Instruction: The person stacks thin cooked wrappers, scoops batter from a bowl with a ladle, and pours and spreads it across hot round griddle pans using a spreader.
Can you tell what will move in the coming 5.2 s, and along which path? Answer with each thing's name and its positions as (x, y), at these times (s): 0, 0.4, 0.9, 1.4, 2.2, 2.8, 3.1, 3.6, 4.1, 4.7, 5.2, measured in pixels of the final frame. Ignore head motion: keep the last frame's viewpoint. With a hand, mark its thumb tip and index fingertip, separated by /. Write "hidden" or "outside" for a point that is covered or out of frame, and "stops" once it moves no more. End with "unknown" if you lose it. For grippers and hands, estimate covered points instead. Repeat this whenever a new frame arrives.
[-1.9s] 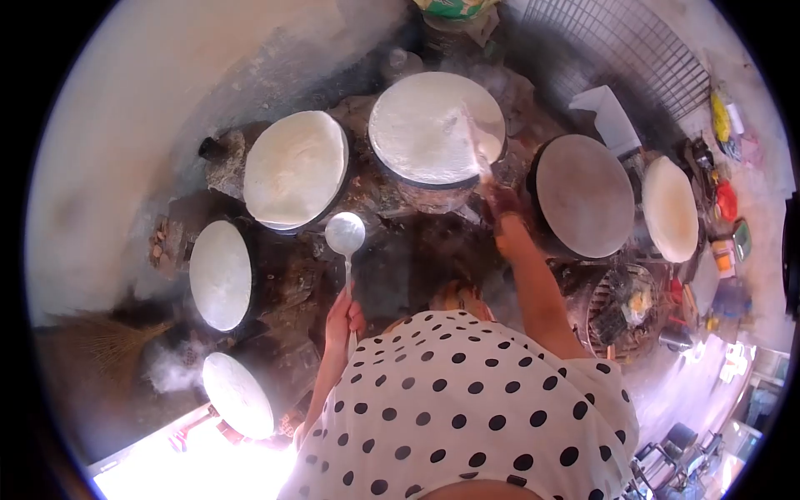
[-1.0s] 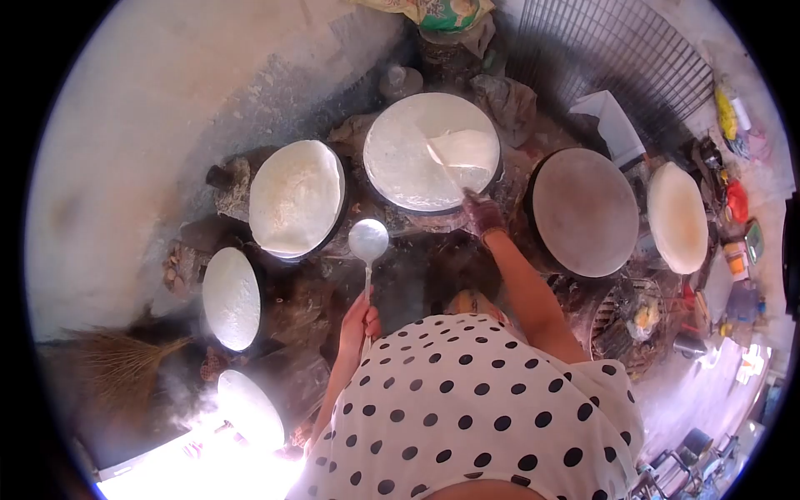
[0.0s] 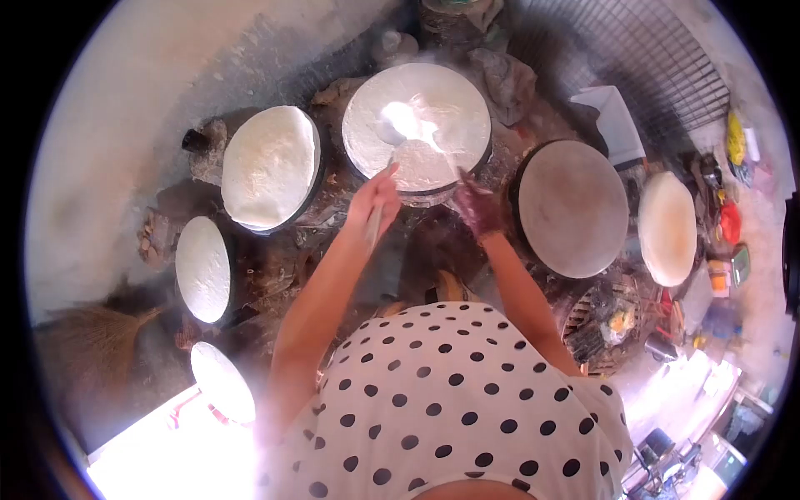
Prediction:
metal ladle: (395, 152) (359, 188) (236, 291) (203, 297) (462, 227) (414, 388) (353, 488) (391, 453) (384, 452) outside (313, 437)
long flat spreader with wooden handle: (450, 162) (476, 197) (310, 157) (209, 185) (701, 293) (558, 337) (429, 353) (380, 434) (402, 445) outside (346, 408)
thin round cooked wrapper: (270, 166) (270, 166) (270, 166) (263, 165) (713, 221) (667, 238) stops
left hand: (387, 172)/(399, 168) (351, 231)/(362, 222) (259, 339)/(259, 322) (220, 335)/(221, 320) (437, 277)/(447, 263) (418, 444)/(420, 421) outside/(370, 492) (402, 455)/(402, 453) (390, 452)/(391, 454) outside (326, 450)/(323, 438)
right hand: (466, 185)/(459, 186) (485, 237)/(483, 222) (331, 182)/(343, 179) (225, 186)/(240, 181) (697, 271)/(689, 271) (635, 271)/(623, 274) (441, 377)/(439, 371) (390, 430)/(384, 424) (413, 444)/(406, 439) outside/(345, 497) (388, 400)/(368, 402)

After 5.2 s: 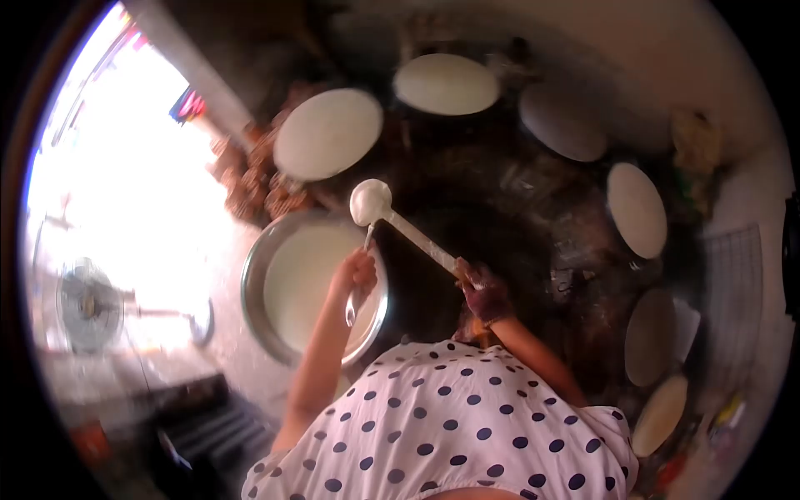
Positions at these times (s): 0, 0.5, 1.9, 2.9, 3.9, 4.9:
metal ladle: (371, 226) (542, 100) (491, 74) (485, 89) (490, 103) (470, 133)
long flat spreader with wooden handle: (429, 246) (579, 201) (565, 137) (570, 111) (549, 112) (539, 118)
left hand: (362, 249)/(372, 240) (529, 117)/(535, 119) (477, 88)/(482, 90) (473, 104)/(479, 105) (481, 122)/(487, 121) (466, 150)/(467, 150)
right hand: (465, 282)/(462, 261) (588, 253)/(596, 242) (559, 144)/(558, 151) (575, 126)/(576, 132) (566, 128)/(564, 131) (563, 138)/(557, 128)

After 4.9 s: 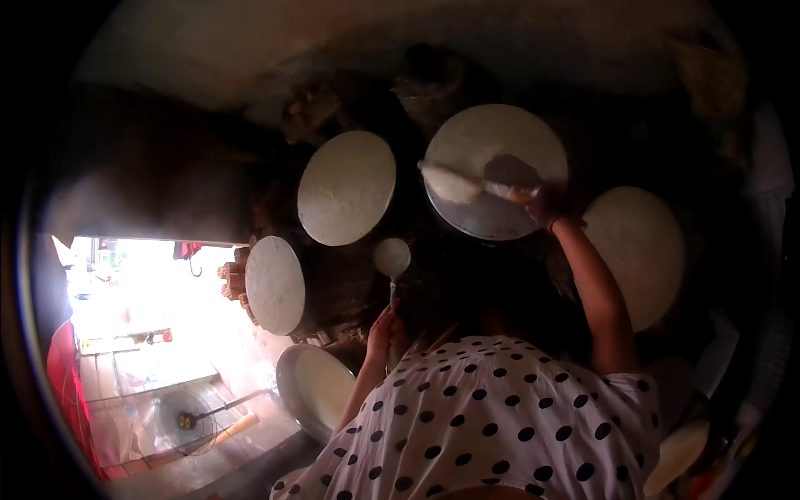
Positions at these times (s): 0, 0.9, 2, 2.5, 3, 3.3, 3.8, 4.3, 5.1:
metal ladle: (392, 279) (378, 302) (396, 273) (410, 257) (405, 261) (407, 263) (438, 217) (457, 192) (364, 363)
long flat spreader with wooden handle: (488, 186) (487, 195) (549, 205) (555, 192) (508, 180) (527, 189) (520, 198) (506, 197) (458, 230)
left hand: (389, 312)/(396, 300) (375, 338)/(381, 325) (385, 312)/(396, 299) (395, 295)/(408, 282) (389, 298)/(401, 286) (391, 301)/(404, 289) (427, 242)/(437, 240) (445, 212)/(458, 207) (358, 385)/(361, 376)
right hand: (526, 202)/(516, 188) (476, 209)/(474, 215) (544, 227)/(544, 236) (559, 202)/(553, 214) (519, 206)/(522, 204) (538, 226)/(538, 220) (533, 238)/(536, 240) (520, 235)/(519, 231) (488, 271)/(504, 253)

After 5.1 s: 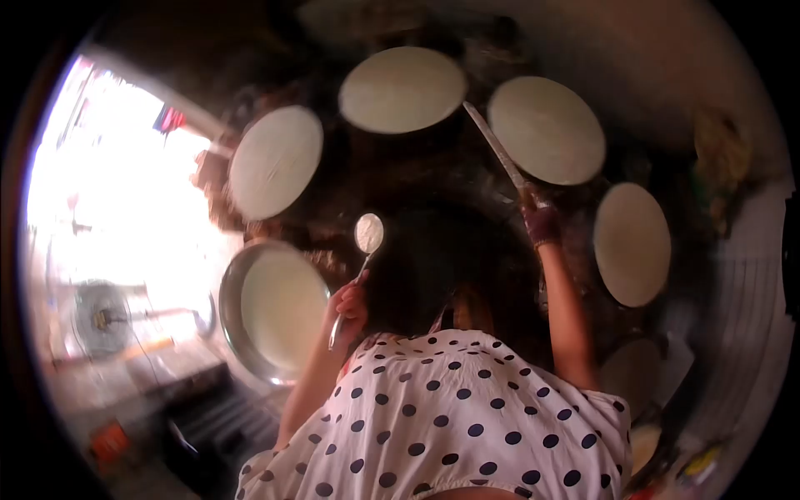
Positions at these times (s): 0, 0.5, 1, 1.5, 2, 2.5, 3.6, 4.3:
metal ladle: (369, 255) (290, 357) (304, 353) (153, 377) (340, 337) (570, 377) (676, 350) (647, 345)
long flat spreader with wooden handle: (502, 156) (309, 343) (330, 358) (205, 365) (402, 363) (540, 410) (588, 419) (617, 399)
left hand: (351, 283)/(360, 270) (297, 372)/(298, 366) (312, 362)/(311, 363) (180, 405)/(177, 388) (328, 368)/(340, 355) (556, 372)/(561, 376) (646, 355)/(653, 348) (619, 334)/(618, 340)
right hand: (520, 201)/(534, 194) (333, 350)/(325, 338) (349, 362)/(336, 354) (251, 392)/(240, 376) (427, 403)/(428, 392) (499, 449)/(516, 445) (564, 412)/(565, 417) (595, 409)/(598, 405)

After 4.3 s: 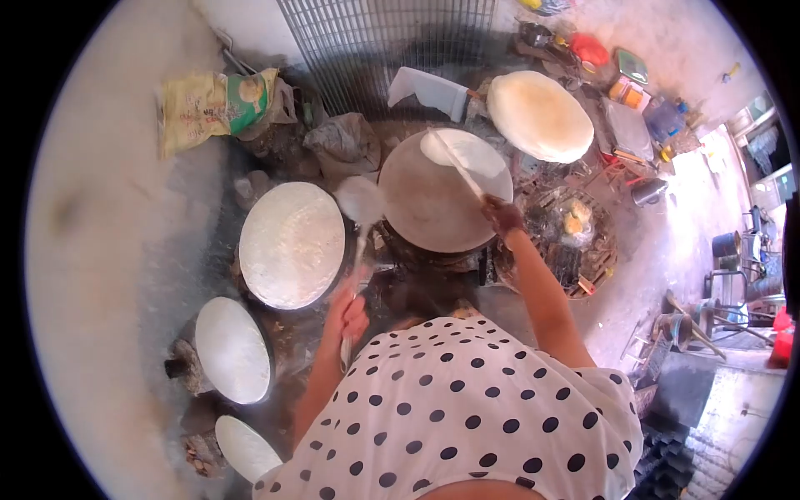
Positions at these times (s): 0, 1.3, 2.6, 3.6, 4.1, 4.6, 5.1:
metal ladle: (364, 227) (386, 279) (398, 322) (348, 381) (350, 376) (377, 340) (415, 300)
long flat spreader with wooden handle: (466, 176) (450, 176) (466, 191) (424, 250) (476, 242) (491, 228) (501, 215)
left hand: (356, 291)/(368, 275) (390, 317)/(395, 306) (411, 356)/(412, 344) (358, 415)/(361, 400) (360, 411)/(363, 396) (383, 378)/(388, 363) (419, 341)/(423, 326)
right hand: (483, 205)/(480, 197) (475, 198)/(472, 184) (503, 198)/(489, 184) (423, 271)/(424, 265) (479, 271)/(480, 276) (507, 262)/(503, 265) (524, 244)/(520, 246)

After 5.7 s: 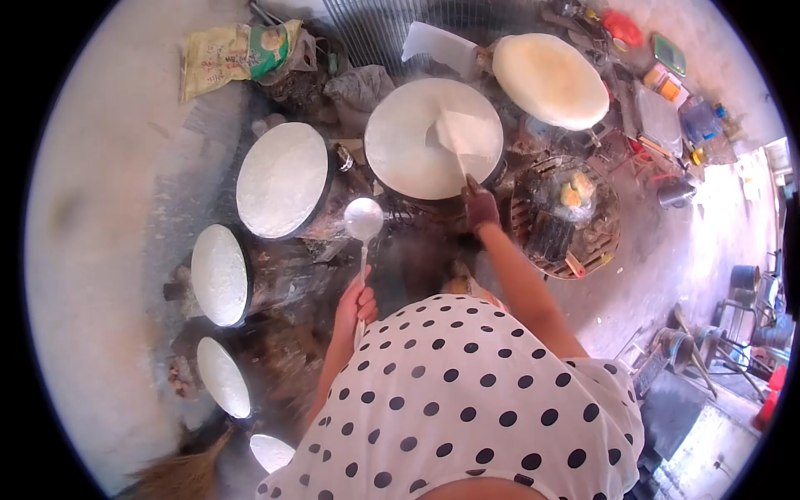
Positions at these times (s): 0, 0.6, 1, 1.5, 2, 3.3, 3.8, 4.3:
metal ladle: (365, 242) (369, 243) (392, 175) (376, 166) (339, 281) (281, 448) (305, 468) (336, 487)
long flat spreader with wooden handle: (458, 157) (460, 164) (468, 178) (482, 166) hidden (198, 315) (231, 347) (236, 419)
left hand: (360, 283)/(368, 270) (362, 282)/(371, 269) (392, 204)/(399, 198) (380, 210)/(389, 198) (340, 313)/(350, 301) (297, 456)/(294, 449) (314, 469)/(314, 462) (343, 484)/(342, 479)
right hand: (471, 191)/(475, 181) (483, 191)/(482, 179) (500, 215)/(498, 199) (485, 204)/(482, 191) (468, 212)/(466, 197) (215, 328)/(224, 320) (247, 355)/(250, 349) (252, 423)/(255, 413)

